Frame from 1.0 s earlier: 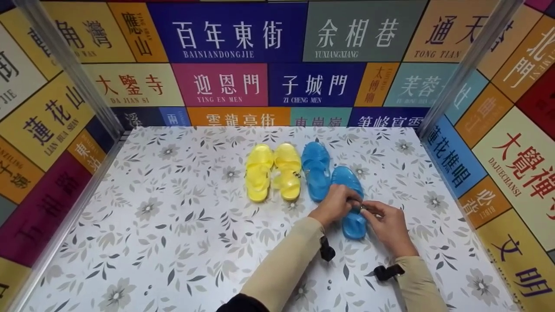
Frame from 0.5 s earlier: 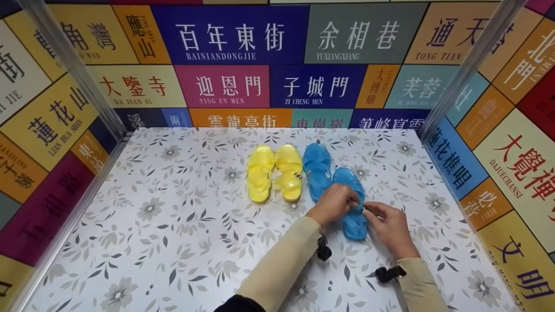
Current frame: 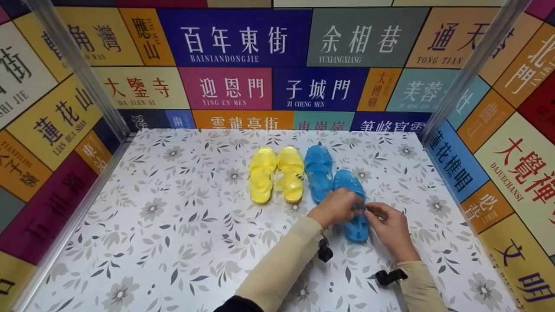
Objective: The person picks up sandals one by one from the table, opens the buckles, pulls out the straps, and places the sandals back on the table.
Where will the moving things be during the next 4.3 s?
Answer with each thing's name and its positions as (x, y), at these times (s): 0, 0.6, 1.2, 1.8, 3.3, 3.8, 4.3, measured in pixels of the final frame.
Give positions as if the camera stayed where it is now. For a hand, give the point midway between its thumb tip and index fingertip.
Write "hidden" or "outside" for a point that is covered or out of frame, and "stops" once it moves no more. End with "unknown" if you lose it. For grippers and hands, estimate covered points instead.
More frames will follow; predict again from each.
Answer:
blue plastic sandal: (353, 205) (352, 205) (351, 204) (352, 204) (352, 184) (351, 177) (349, 175)
left hand: (367, 206) (374, 201) (361, 211) (355, 224) (356, 200) (353, 194) (352, 189)
right hand: (370, 204) (375, 204) (371, 218) (369, 227) (369, 201) (370, 195) (368, 191)

